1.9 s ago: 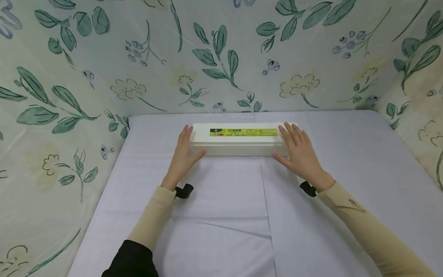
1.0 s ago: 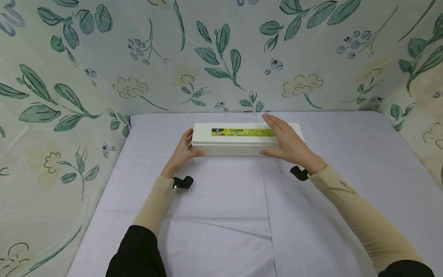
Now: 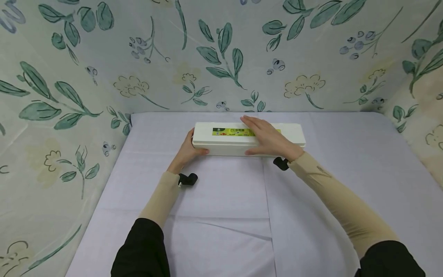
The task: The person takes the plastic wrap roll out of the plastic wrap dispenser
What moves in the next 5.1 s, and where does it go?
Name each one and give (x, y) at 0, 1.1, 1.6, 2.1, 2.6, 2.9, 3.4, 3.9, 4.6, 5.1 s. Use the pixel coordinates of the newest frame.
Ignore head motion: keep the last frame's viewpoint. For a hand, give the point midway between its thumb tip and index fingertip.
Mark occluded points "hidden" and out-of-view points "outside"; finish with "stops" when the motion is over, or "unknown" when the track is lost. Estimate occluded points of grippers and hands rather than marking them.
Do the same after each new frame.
white dispenser lid with yellow-green label: (249, 133) hidden (249, 133) (248, 133) (248, 132) (249, 129) (249, 130) (249, 127) (253, 128) (262, 129)

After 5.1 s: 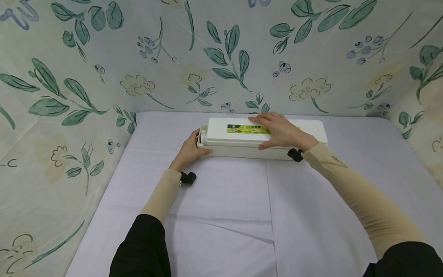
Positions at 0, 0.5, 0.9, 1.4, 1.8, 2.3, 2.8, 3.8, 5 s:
white dispenser lid with yellow-green label: (267, 131) (272, 130) (278, 131) (287, 132) (293, 132) (300, 133) (306, 134) (320, 138) (341, 143)
right hand: (258, 134) (263, 133) (270, 134) (278, 134) (284, 134) (291, 135) (296, 137) (310, 139) (330, 143)

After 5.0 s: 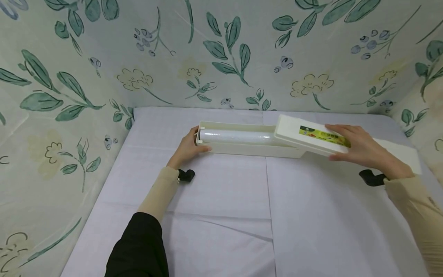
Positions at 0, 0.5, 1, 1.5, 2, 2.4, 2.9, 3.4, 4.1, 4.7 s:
white dispenser lid with yellow-green label: (344, 142) (355, 144) (365, 146) (374, 149) (383, 154) (390, 157) (396, 160) (395, 163) (390, 170) (389, 172)
right hand: (332, 141) (341, 143) (351, 145) (359, 147) (369, 152) (374, 153) (379, 156) (380, 159) (375, 165) (374, 167)

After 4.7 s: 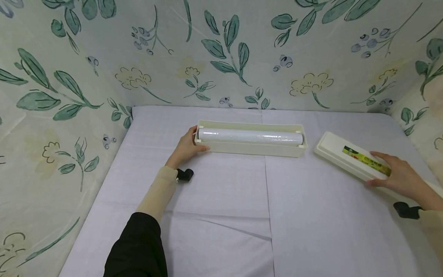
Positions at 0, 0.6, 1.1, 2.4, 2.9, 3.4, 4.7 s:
white dispenser lid with yellow-green label: (388, 172) (384, 174) (382, 175) (378, 176) stops
right hand: (373, 167) (371, 169) (369, 171) (351, 152) (328, 139) (319, 135) (279, 128)

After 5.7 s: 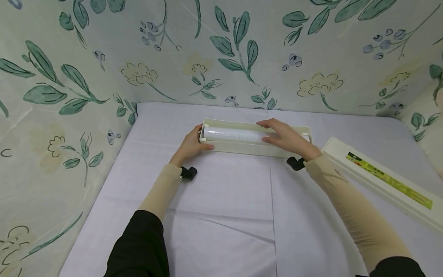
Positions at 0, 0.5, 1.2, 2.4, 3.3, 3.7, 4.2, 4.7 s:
plastic wrap roll: (256, 136) (256, 136) (257, 136) (257, 134) (260, 131) (266, 131) (275, 132) (285, 134)
right hand: (263, 132) (256, 135) (251, 136) (250, 134) (250, 131) (256, 130) (266, 131) (275, 131)

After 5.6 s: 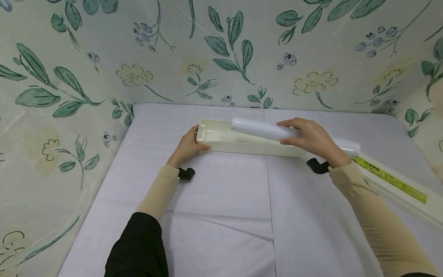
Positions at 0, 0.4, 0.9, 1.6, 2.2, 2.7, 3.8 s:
plastic wrap roll: (294, 136) (300, 139) (308, 141) (319, 145) (325, 148) (331, 150) (347, 159)
right hand: (283, 134) (289, 135) (295, 138) (306, 141) (311, 144) (317, 145) (334, 152)

